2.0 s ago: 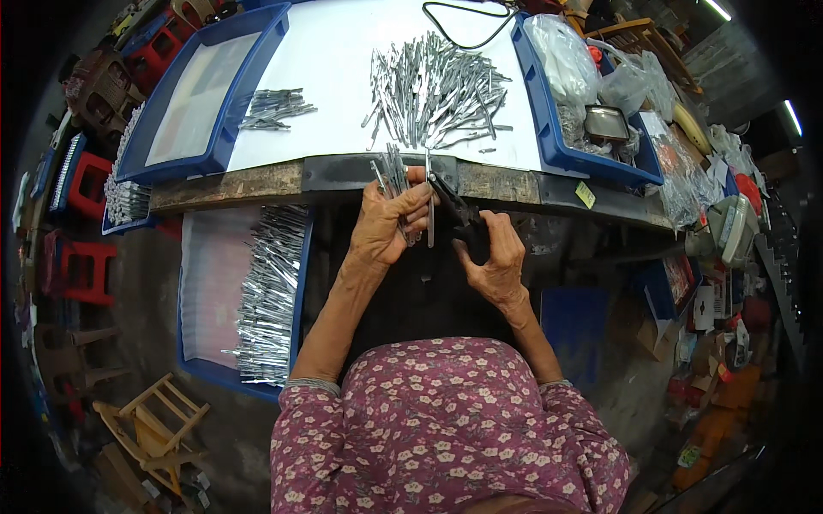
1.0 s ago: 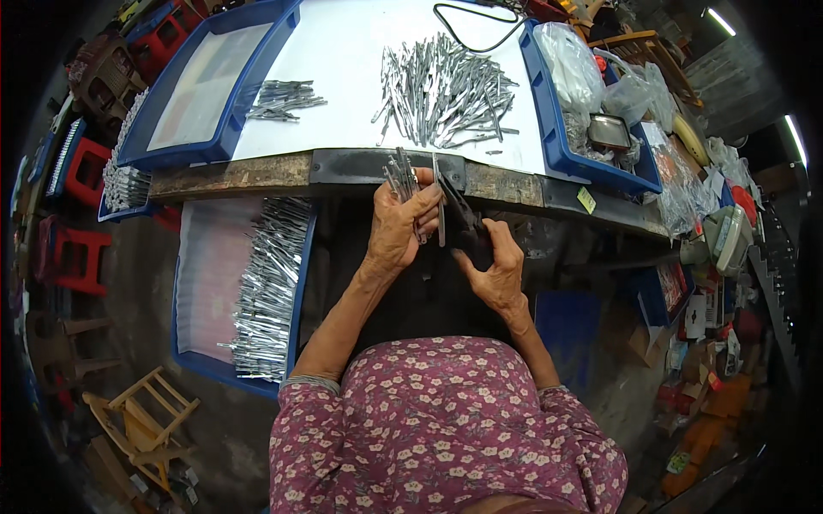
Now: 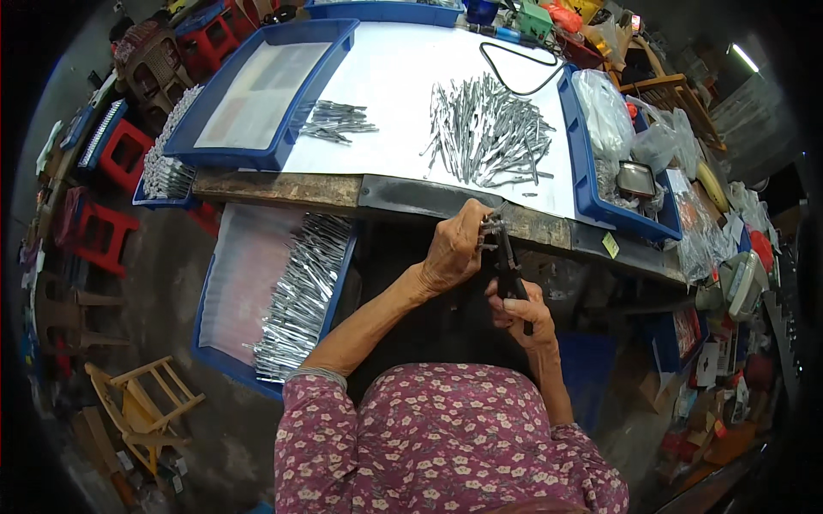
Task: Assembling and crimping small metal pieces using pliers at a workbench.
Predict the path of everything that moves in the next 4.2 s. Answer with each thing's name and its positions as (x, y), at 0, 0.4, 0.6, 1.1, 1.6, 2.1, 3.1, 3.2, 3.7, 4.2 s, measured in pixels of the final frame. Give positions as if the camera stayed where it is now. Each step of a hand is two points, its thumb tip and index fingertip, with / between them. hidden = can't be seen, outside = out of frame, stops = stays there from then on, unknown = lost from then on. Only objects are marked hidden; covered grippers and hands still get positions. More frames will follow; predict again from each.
black pliers: (508, 267) (499, 270) (480, 276) (473, 285) (467, 293) (471, 290) (488, 222) (490, 217) (491, 220) (492, 228)
bundle of metal strips: (486, 231) (388, 120) (352, 98) (354, 114) (346, 116) stops
thin metal strip: hidden hidden hidden (430, 146) (422, 145) (413, 143) (442, 182) (444, 185) (459, 205) (470, 210)
left hand: (483, 222)/(487, 212) (387, 124)/(394, 122) (344, 102)/(353, 97) (348, 122)/(362, 108) (429, 153)/(425, 139) (406, 147)/(406, 134) (449, 177)/(449, 169) (450, 176)/(452, 171) (454, 175)/(462, 172) (467, 179)/(469, 179)
right hand: (507, 303)/(492, 294) (503, 297)/(487, 288) (483, 306)/(469, 300) (477, 316)/(461, 308) (468, 323)/(460, 314) (470, 323)/(470, 316) (479, 257)/(496, 227) (481, 250)/(501, 219) (489, 246)/(510, 215) (486, 257)/(504, 230)

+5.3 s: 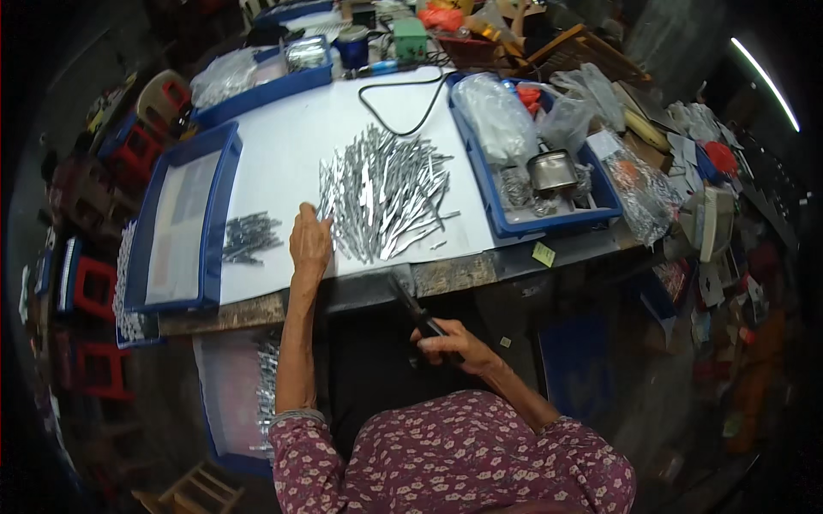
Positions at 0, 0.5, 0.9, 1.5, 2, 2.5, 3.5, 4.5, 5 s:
black pliers: (420, 319) (411, 332) (421, 324) (415, 309) (416, 314) (423, 312) (432, 302) (431, 303) (433, 295)
thin metal strip: hidden hidden hidden hidden hidden (352, 280) (375, 292) stops
thin metal strip: hidden hidden (318, 211) (363, 243) (364, 263) (372, 283) (393, 299) (394, 307) (396, 297)
left hand: (318, 221)/(312, 215) (326, 220)/(322, 210) (324, 218)/(320, 211) (350, 233)/(348, 234) (352, 247)/(356, 241) (357, 267)/(358, 269) (384, 277)/(388, 278) (384, 281)/(386, 277) (383, 274)/(390, 266)
right hand: (426, 345)/(417, 340) (416, 360)/(416, 354) (425, 355)/(421, 343) (423, 343)/(418, 328) (423, 350)/(413, 328) (423, 356)/(418, 320) (430, 333)/(442, 298) (431, 331)/(443, 299) (439, 317)/(446, 288)

